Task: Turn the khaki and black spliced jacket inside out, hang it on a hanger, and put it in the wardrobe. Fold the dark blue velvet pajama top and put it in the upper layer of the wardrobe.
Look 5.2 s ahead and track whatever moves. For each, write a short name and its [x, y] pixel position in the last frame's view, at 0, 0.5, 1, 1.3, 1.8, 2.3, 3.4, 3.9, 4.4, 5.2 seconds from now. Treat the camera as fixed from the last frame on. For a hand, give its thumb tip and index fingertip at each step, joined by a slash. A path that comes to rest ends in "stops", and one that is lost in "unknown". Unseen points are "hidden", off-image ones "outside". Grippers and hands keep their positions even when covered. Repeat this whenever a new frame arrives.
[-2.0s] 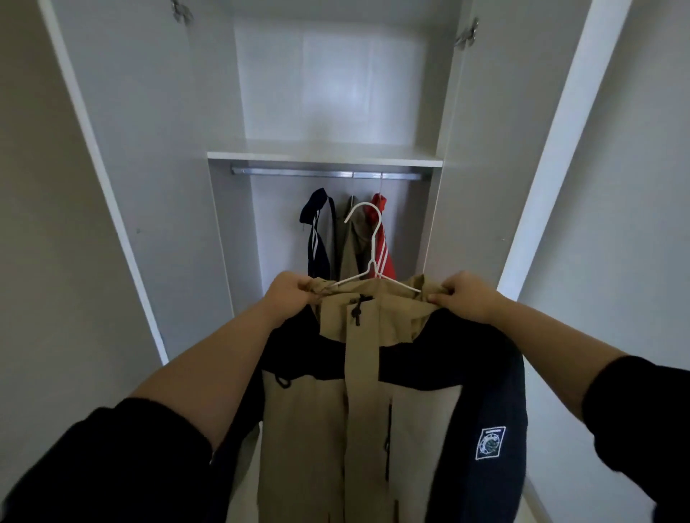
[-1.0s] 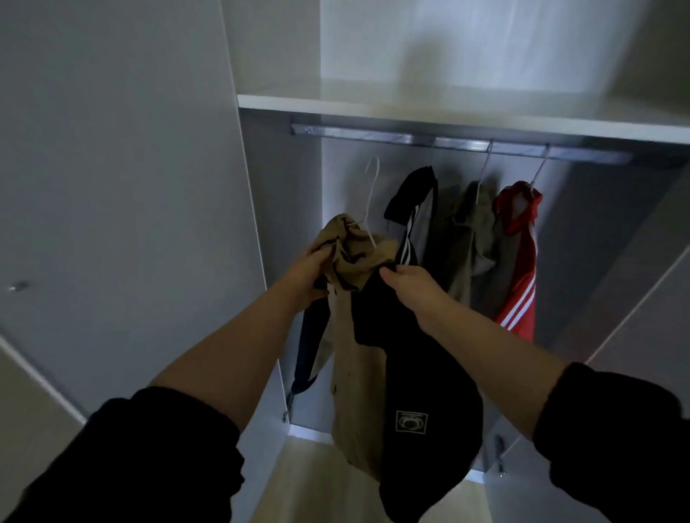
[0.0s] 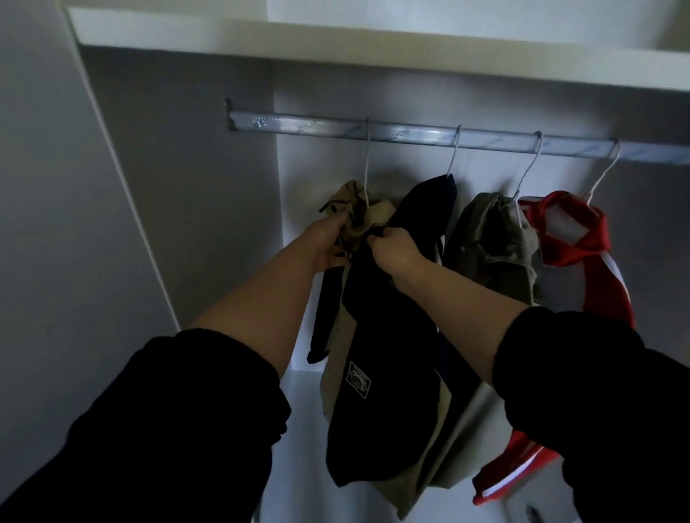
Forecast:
khaki and black jacket on a white hanger: [377, 350] [364, 340] [329, 340] [346, 306] [346, 306] [346, 306] hidden hidden hidden hidden
left hand: [356, 213]/[362, 225] [343, 230]/[346, 233] [347, 253]/[349, 236] [417, 309]/[428, 261] outside unknown
right hand: [372, 238]/[362, 246] [353, 246]/[350, 254] [376, 267]/[370, 277] [470, 309]/[464, 304] outside unknown

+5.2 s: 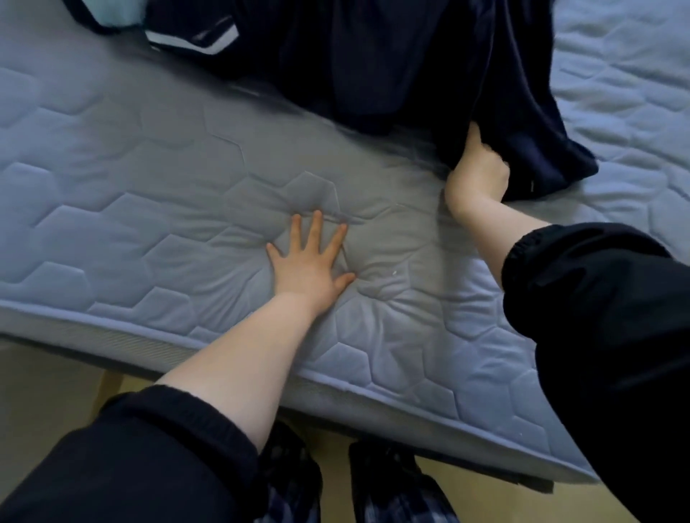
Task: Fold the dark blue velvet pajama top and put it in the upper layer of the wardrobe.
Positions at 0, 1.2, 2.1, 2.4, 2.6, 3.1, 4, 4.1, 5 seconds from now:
dark blue velvet pajama top: [496, 92] [511, 219] [493, 215] [491, 180] [491, 180] [464, 141] [467, 192] [464, 193] [500, 376]
navy garment with white striped trim: [280, 43] [280, 43] [294, 6] [283, 8] [287, 14] [269, 49] [225, 49] stops
left hand: [355, 269]/[342, 221] [353, 261]/[447, 222] [399, 337]/[418, 302] [373, 264]/[339, 188] [367, 230]/[297, 186] [176, 170]/[193, 148] [328, 286]/[343, 247] [338, 293]/[354, 246] [526, 424]/[495, 386]
right hand: [473, 164]/[478, 119] [437, 393]/[429, 400] [525, 367]/[536, 308] [465, 269]/[504, 213] [424, 255]/[476, 189] [357, 213]/[365, 217] [421, 322]/[507, 271] [439, 328]/[517, 296] [656, 363]/[642, 362]

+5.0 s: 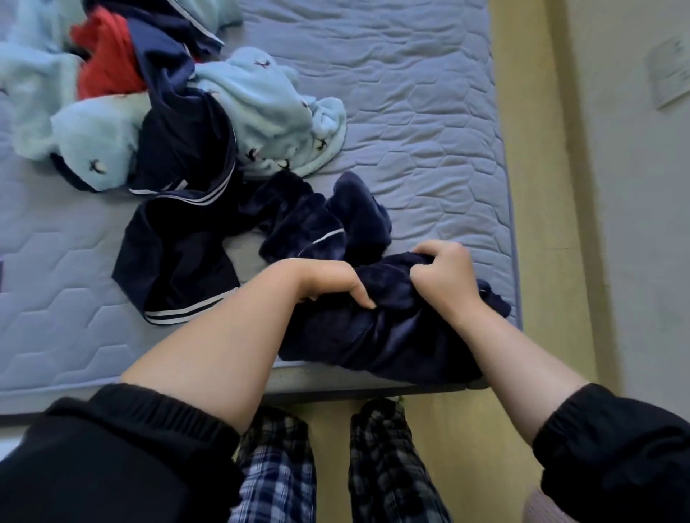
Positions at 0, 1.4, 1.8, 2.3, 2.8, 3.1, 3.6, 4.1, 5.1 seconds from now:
dark blue velvet pajama top: [372, 302] [365, 290] [359, 278] [363, 288] [367, 307] [352, 291] [347, 275] [341, 278] [351, 300]
left hand: [373, 312]/[371, 307] [331, 329]/[336, 320] [305, 273]/[286, 239] [347, 336]/[340, 267] [323, 320]/[329, 327] [285, 305]/[300, 305] [314, 317]/[315, 265] [312, 297]/[290, 274] [304, 324]/[323, 264]
right hand: [415, 269]/[407, 271] [402, 301]/[388, 292] [415, 267]/[431, 239] [374, 323]/[404, 276] [411, 311]/[399, 311] [420, 283]/[410, 276] [364, 308]/[363, 297] [388, 292]/[383, 275] [366, 294]/[357, 287]

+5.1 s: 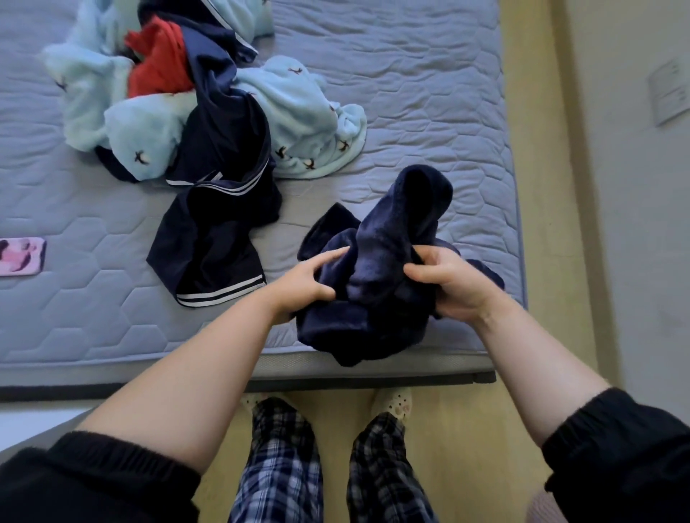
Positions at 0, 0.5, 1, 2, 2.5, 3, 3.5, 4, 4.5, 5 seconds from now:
dark blue velvet pajama top: [377, 280] [383, 271] [383, 269] [331, 255] [328, 258] [328, 260] [347, 272] [341, 276] [348, 284] [328, 280]
left hand: [334, 301]/[351, 249] [320, 304]/[317, 258] [310, 274]/[321, 273] [205, 298]/[210, 290] [227, 262]/[236, 269] [291, 272]/[271, 253] [316, 298]/[342, 290] [357, 314]/[324, 277] [261, 288]/[235, 285] [325, 330]/[292, 289]
right hand: [397, 268]/[388, 262] [420, 291]/[426, 259] [399, 267]/[392, 276] [365, 274]/[364, 263] [398, 222]/[430, 215] [374, 250]/[373, 247] [432, 254]/[428, 246] [405, 327]/[399, 317] [428, 279]/[449, 261] [352, 250]/[349, 263]

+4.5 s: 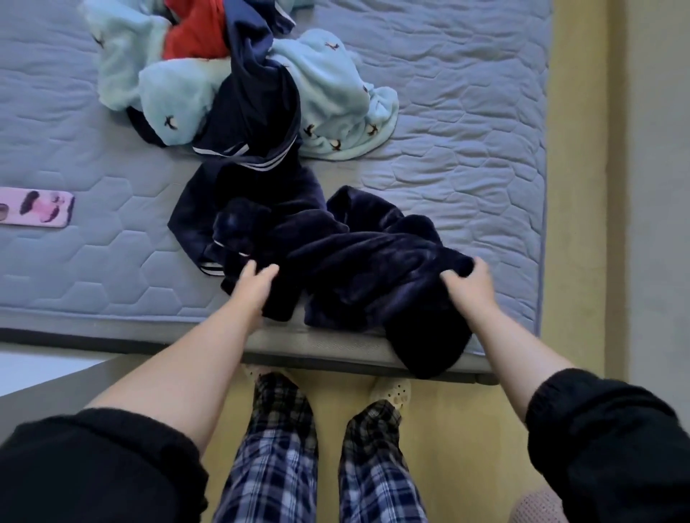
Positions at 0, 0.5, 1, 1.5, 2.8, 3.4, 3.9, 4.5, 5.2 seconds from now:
dark blue velvet pajama top: [361, 270] [342, 264] [352, 246] [351, 259] hidden hidden hidden hidden hidden
left hand: [275, 264]/[250, 258] [334, 312]/[305, 269] [301, 245]/[308, 241] [314, 273]/[323, 283] unknown
right hand: [443, 274]/[466, 258] [369, 236]/[365, 249] [386, 269]/[419, 234] [411, 268]/[419, 230] unknown

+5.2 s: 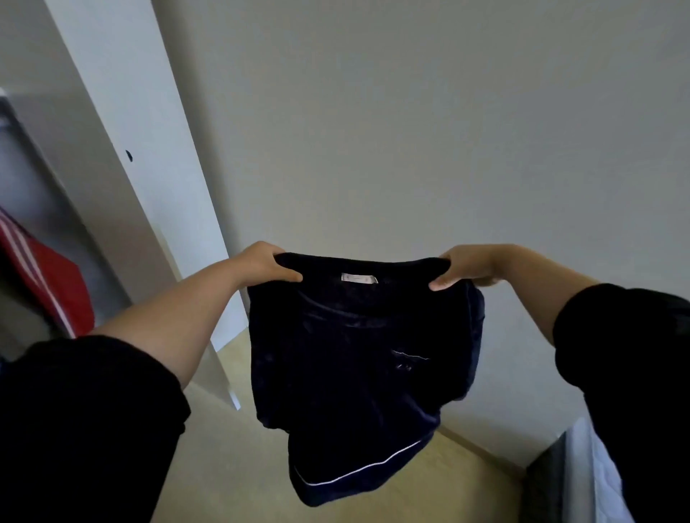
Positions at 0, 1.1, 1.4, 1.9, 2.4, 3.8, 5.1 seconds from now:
dark blue velvet pajama top: [361, 367] [401, 376] [470, 472] outside outside outside outside
left hand: [300, 279]/[295, 273] [389, 332]/[385, 343] [478, 412]/[484, 417] outside outside outside outside
right hand: [434, 295]/[429, 289] [452, 341]/[451, 358] [503, 417]/[498, 428] outside outside outside outside

